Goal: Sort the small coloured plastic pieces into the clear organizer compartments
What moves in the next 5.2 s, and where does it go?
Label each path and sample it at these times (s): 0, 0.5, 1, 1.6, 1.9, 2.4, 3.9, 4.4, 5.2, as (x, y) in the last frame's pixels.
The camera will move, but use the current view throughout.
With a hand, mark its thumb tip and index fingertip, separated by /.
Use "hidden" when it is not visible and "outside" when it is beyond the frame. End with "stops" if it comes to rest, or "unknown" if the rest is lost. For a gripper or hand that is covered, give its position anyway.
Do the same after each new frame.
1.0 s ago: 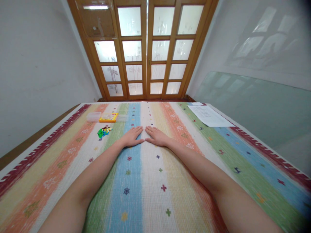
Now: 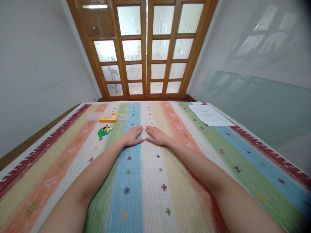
yellow plastic box with cartoon lid: (108, 118) (108, 118) (108, 118) (108, 118) (108, 118) (108, 118) (108, 118) (108, 118) (120, 117)
clear plastic box: (94, 116) (94, 116) (94, 116) (94, 116) (94, 116) (94, 116) hidden (95, 117) (106, 117)
clear plastic box with white label: (109, 115) (109, 115) (109, 115) (109, 115) (109, 115) (109, 115) (109, 115) (109, 115) (121, 114)
clear plastic box: (122, 117) (122, 117) (122, 117) (122, 117) (122, 117) (122, 117) (122, 117) (123, 118) (134, 117)

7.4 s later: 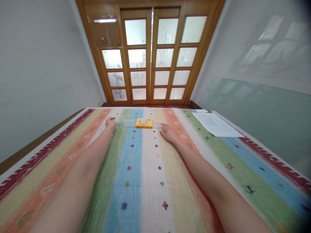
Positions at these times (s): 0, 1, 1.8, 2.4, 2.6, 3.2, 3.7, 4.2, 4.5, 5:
yellow plastic box with cartoon lid: (144, 124) (144, 123) (144, 123) (144, 123) (144, 123) (144, 123) (149, 125) (152, 124) stops
clear plastic box: (125, 122) (125, 121) (123, 123) (123, 123) (123, 123) (123, 123) (123, 123) (117, 121) (116, 123) (120, 123)
clear plastic box with white label: (144, 121) (144, 121) (146, 121) (148, 122) (149, 121) (148, 122) (140, 124) (130, 123) (131, 124) (136, 124)
left hand: (114, 122)/(115, 120) (138, 128)/(140, 124) (149, 131)/(149, 124) (142, 129)/(141, 122) (141, 129)/(139, 123) (145, 132)/(144, 124) (144, 128)/(144, 123) (124, 126)/(122, 122) (124, 126)/(122, 122) (128, 126)/(125, 121)
right hand: (161, 131)/(162, 124) (154, 129)/(154, 122) (161, 128)/(162, 124) (157, 124)/(158, 119) (153, 122)/(154, 117) (152, 124)/(153, 120) (154, 124)/(155, 120) (138, 125)/(139, 119) (140, 127)/(140, 123) (165, 129)/(164, 125)

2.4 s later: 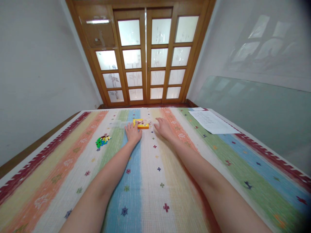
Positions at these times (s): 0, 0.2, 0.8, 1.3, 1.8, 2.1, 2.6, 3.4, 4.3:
yellow plastic box with cartoon lid: (141, 124) (141, 124) (141, 124) (146, 125) (150, 124) stops
clear plastic box: (120, 124) (120, 124) (120, 124) (120, 124) (114, 123) (113, 125) (117, 124) stops
clear plastic box with white label: (145, 122) (146, 122) (146, 122) (138, 125) (128, 124) (129, 125) (133, 125) stops
clear plastic box: (156, 124) (156, 124) (156, 124) (156, 124) (156, 124) (156, 124) (161, 125) (164, 123) (165, 124)
left hand: (140, 130)/(139, 123) (139, 130)/(137, 124) (143, 132)/(142, 125) (142, 129)/(142, 124) (121, 128)/(120, 123) (121, 127)/(120, 124) (125, 128)/(123, 123) stops
right hand: (155, 124)/(156, 119) (151, 122)/(152, 117) (150, 124)/(151, 120) (152, 124)/(152, 120) (136, 126)/(136, 120) (138, 128)/(137, 123) (163, 129)/(162, 125) (161, 128)/(162, 123) (156, 128)/(157, 123)

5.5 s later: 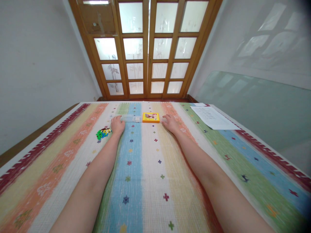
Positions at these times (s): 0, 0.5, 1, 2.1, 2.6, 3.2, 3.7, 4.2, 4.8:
pile of small coloured plastic pieces: (103, 133) (103, 133) (103, 133) (123, 131) (147, 131) (150, 132) (148, 133) (149, 134) (150, 135)
left hand: (122, 121)/(122, 116) (123, 121)/(122, 117) (123, 120)/(122, 115) (125, 128)/(128, 127) (151, 133)/(153, 130) (154, 132)/(155, 132) (153, 136)/(155, 133) (154, 136)/(155, 133) (155, 137)/(154, 135)

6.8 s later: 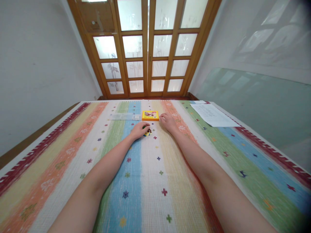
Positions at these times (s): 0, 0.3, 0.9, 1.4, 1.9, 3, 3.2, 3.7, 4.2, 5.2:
clear plastic box: (167, 115) (167, 115) (166, 116) (166, 116) (151, 119) (150, 117) (150, 117) (167, 114) (167, 112) (168, 112)
left hand: (149, 127)/(150, 127) (153, 135)/(153, 129) (152, 132)/(153, 128) (149, 126)/(151, 121) (149, 123)/(146, 113) (144, 124)/(144, 113) (144, 122)/(141, 112) (144, 123)/(145, 116) (144, 126)/(145, 121) (145, 126)/(144, 120)
right hand: (161, 117)/(159, 118) (161, 117)/(159, 118) (163, 120)/(163, 114) (163, 116)/(164, 112) (152, 124)/(148, 119) (158, 115)/(157, 112) (152, 121)/(150, 118) (162, 117)/(161, 118) (166, 117)/(164, 116) (158, 121)/(157, 118)

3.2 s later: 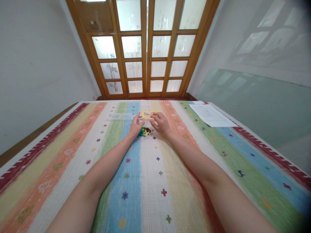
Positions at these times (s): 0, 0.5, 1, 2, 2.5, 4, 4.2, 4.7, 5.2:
clear plastic box: (149, 118) (166, 114) (166, 112) stops
left hand: (143, 122)/(140, 112) (143, 123)/(144, 116) (143, 126)/(144, 121) (144, 127)/(144, 120) (144, 126)/(144, 120) (146, 127)/(147, 122) stops
right hand: (151, 121)/(149, 118) (161, 117)/(160, 118) (165, 117)/(163, 116) (157, 122)/(156, 118) (157, 120)/(157, 118) (161, 118)/(159, 117) (163, 120)/(161, 120) stops

